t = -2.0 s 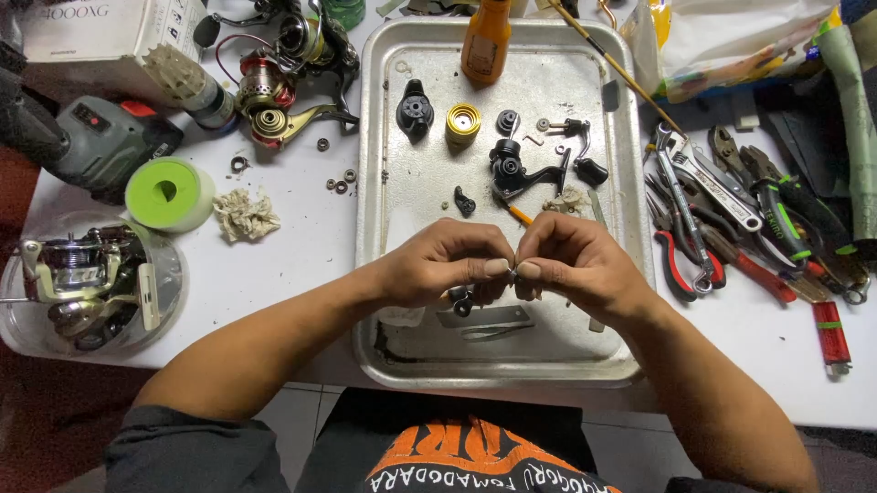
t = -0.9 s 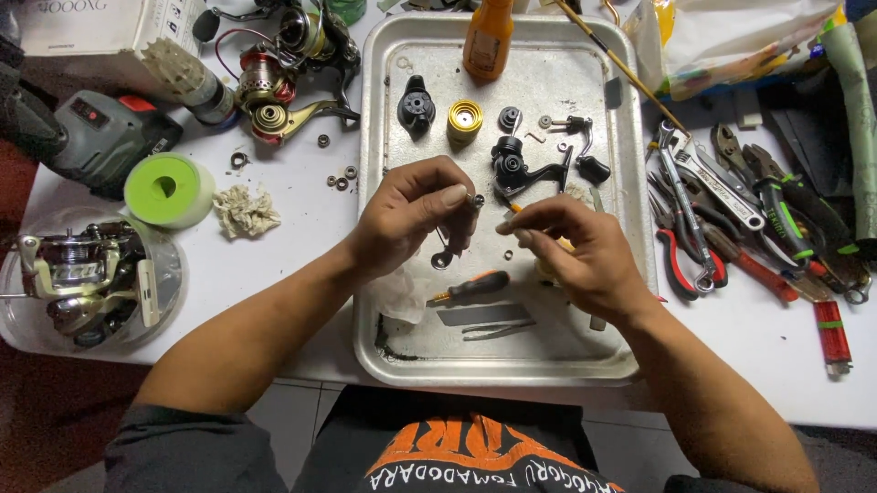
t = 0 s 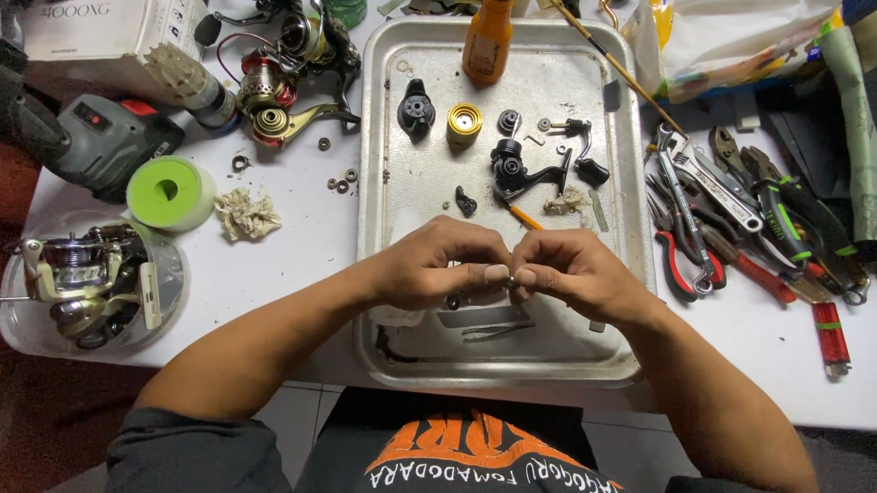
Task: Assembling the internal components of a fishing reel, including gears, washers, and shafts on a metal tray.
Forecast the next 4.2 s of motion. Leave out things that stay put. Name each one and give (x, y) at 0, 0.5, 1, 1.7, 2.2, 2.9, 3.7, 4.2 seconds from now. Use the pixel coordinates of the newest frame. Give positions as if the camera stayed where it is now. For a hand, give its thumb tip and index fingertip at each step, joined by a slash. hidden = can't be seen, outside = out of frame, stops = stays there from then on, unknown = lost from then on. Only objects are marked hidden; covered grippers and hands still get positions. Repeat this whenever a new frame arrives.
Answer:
thin curved bail wire with end fittings: (477, 292) (485, 262) (499, 250) (539, 221) (524, 226) (468, 163) (441, 144) (429, 153)
small metal line roller: (510, 281) (500, 237) (494, 210) (495, 214) (516, 246) (470, 162) (446, 205) (446, 205)
left hand: (505, 264)/(517, 282) (482, 229)/(502, 239) (477, 206)/(494, 216) (500, 229)/(514, 223) (509, 273)/(528, 268) (465, 190)/(481, 179) (443, 192)/(446, 191) (419, 208)/(423, 201)
right hand: (510, 273)/(510, 284) (538, 226)/(530, 256) (504, 274)/(505, 247) (548, 220)/(548, 208) (533, 223)/(529, 223) (531, 220)/(527, 215) (557, 199)/(545, 202) (560, 201)/(547, 201)

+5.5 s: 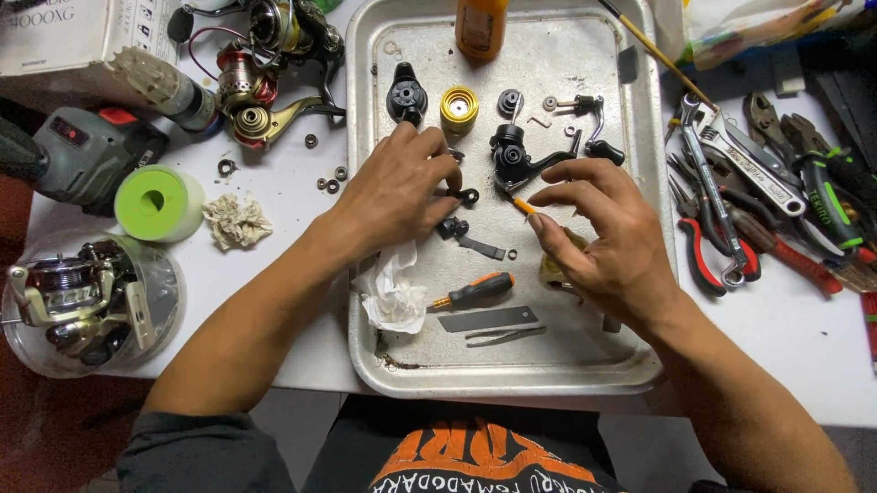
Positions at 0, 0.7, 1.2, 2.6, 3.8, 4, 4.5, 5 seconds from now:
thin curved bail wire with end fittings: (452, 153) (415, 156) stops
small black bail arm: (466, 197) (502, 255) (504, 266) (502, 260) (496, 269) stops
left hand: (447, 200)/(450, 189) (496, 250)/(500, 237) (500, 263)/(504, 243) (500, 256)/(512, 231) (502, 257)/(507, 236) (503, 255)/(505, 238) stops
right hand: (534, 210)/(535, 200) (508, 254)/(500, 231) (517, 256)/(507, 248) (516, 253)/(518, 242) (525, 242)/(512, 237) stops

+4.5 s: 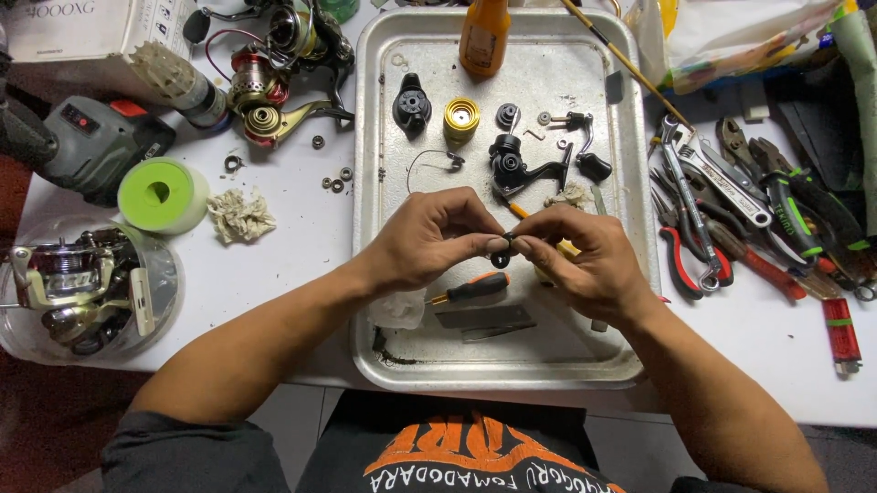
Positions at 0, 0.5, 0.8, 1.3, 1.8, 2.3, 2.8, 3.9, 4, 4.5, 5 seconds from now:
left hand: (506, 247)/(509, 234) (503, 243)/(508, 236) (501, 246)/(503, 245) (497, 245)/(505, 253) (504, 253)/(513, 243) (505, 244)/(510, 224) (502, 242)/(514, 229) (499, 255)/(504, 216) (499, 252)/(501, 222) (506, 253)/(513, 245) (508, 258)/(510, 240)

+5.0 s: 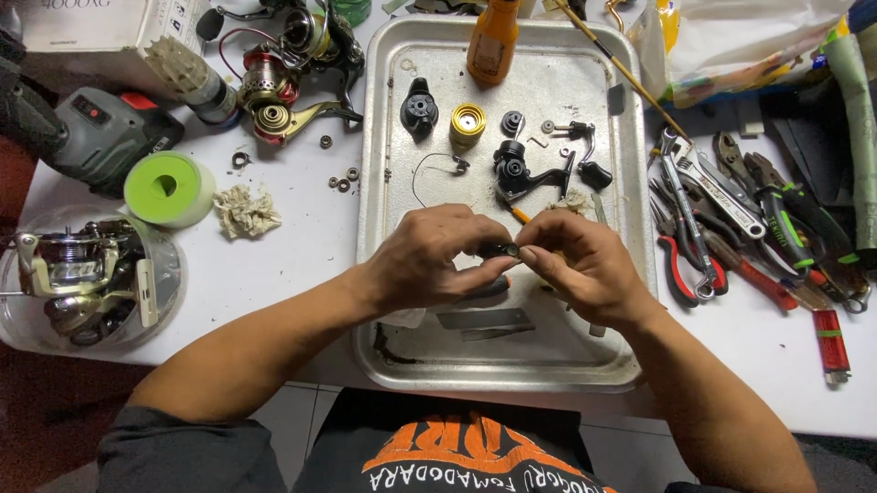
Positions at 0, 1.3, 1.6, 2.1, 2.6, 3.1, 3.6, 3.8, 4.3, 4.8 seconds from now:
small black bail arm: (499, 251) (463, 198) (482, 233) (486, 250) (493, 244) (482, 218) (480, 216) (484, 220) (490, 233) (490, 234)
metal tweezers: (496, 330) (496, 330) (496, 330) (496, 330) (496, 330) (496, 330) (496, 330) (474, 345) (501, 337) (491, 324)
left hand: (514, 258)/(517, 241) (471, 209)/(469, 192) (493, 247)/(488, 209) (495, 264)/(503, 218) (503, 250)/(512, 215) (485, 229)/(488, 201) (483, 223)/(484, 198) (487, 227)/(491, 201) (493, 243)/(501, 218) (497, 245)/(507, 221)
right hand: (523, 253)/(517, 243) (492, 207)/(486, 192) (507, 250)/(497, 219) (507, 251)/(496, 239) (512, 249)/(506, 234) (548, 229)/(547, 233) (496, 340)/(499, 328) (482, 345)/(496, 341) (492, 354)/(501, 333) (497, 333)/(497, 323)

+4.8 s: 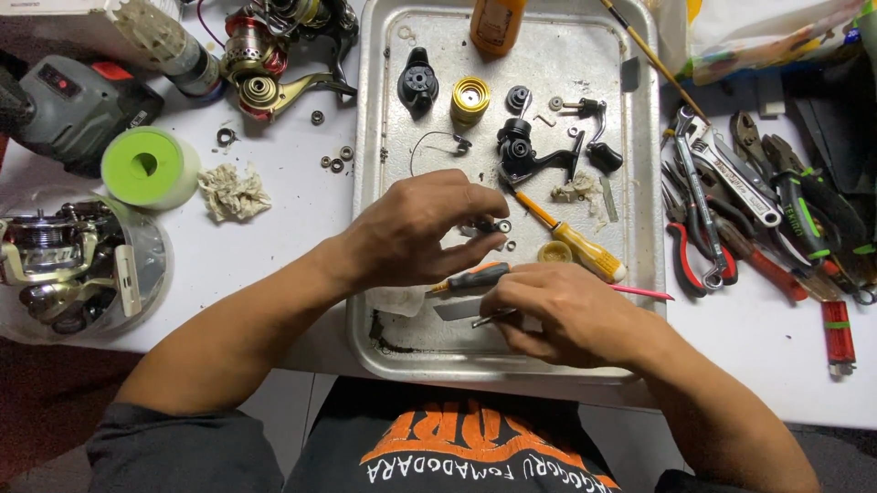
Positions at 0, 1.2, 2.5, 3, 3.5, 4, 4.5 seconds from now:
small black bail arm: (495, 225) (476, 177) (455, 143) (479, 168) (465, 187) (486, 202) (489, 207)
metal tweezers: (493, 318) (487, 275) (425, 218) (462, 214) (508, 187) (512, 201) (515, 206)
white tissue sheet: (396, 299) (396, 299) (406, 263) (436, 269) (436, 214) (436, 155) (440, 154)
tiny thin metal washer: hidden hidden (431, 231) (449, 226) hidden hidden hidden
left hand: (502, 236)/(513, 211) (476, 185)/(480, 178) (460, 152)/(445, 145) (485, 172)/(469, 165) (470, 203)/(465, 174) (480, 207)/(479, 208) (485, 213)/(481, 207)
right hand: (500, 326)/(500, 316) (498, 286)/(478, 272) (447, 222)/(443, 221) (480, 225)/(467, 216) (517, 205)/(511, 183) (521, 217)/(512, 197) (518, 229)/(509, 206)

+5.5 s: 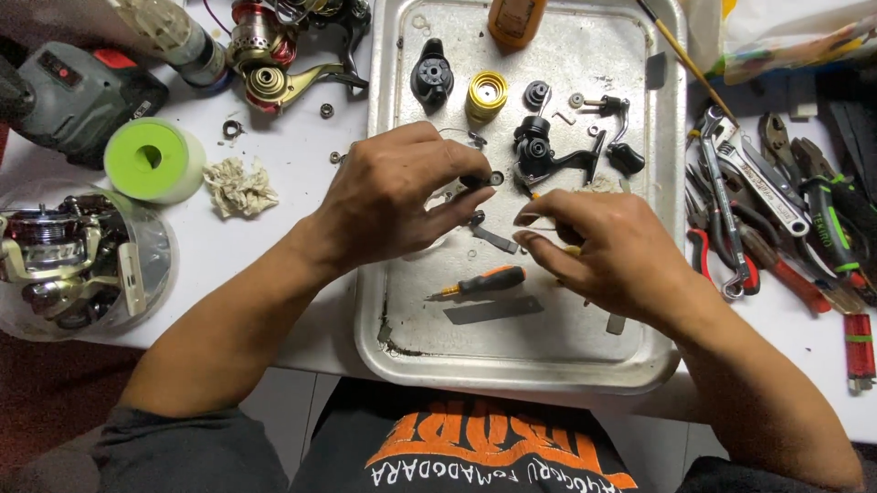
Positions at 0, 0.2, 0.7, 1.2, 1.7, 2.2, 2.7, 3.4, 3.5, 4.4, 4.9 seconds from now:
small black bail arm: (484, 178) (477, 170) (472, 160) (438, 172) (391, 256) (417, 336) (411, 257) (442, 229) (458, 239) (497, 233) (497, 237)
metal tweezers: (534, 223) (511, 245) hidden hidden hidden hidden hidden (504, 164) (516, 179) (526, 242) (517, 243)
white tissue sheet: (438, 226) (431, 233) (427, 235) (426, 223) (433, 270) (436, 349) (412, 324) stops
tiny thin metal washer: (471, 253) (471, 253) hidden hidden hidden hidden hidden (483, 163) (495, 178) (510, 237) (507, 242)
left hand: (494, 189)/(484, 177) (489, 178)/(476, 164) (480, 170)/(468, 158) (434, 186)/(437, 172) (385, 281)/(394, 259) (411, 355)/(420, 335) (402, 279)/(413, 261) (441, 244)/(444, 225) (460, 252)/(460, 235) (504, 243)/(502, 227) (502, 247)/(506, 233)
right hand: (522, 240)/(526, 225) (500, 255)/(495, 239) (497, 249)/(489, 248) (486, 260)/(486, 256) (486, 250)/(503, 243) (495, 241)/(507, 250) (488, 203)/(492, 199) (497, 177)/(494, 160) (513, 193)/(505, 176) (544, 237)/(528, 237) (542, 241)/(524, 244)

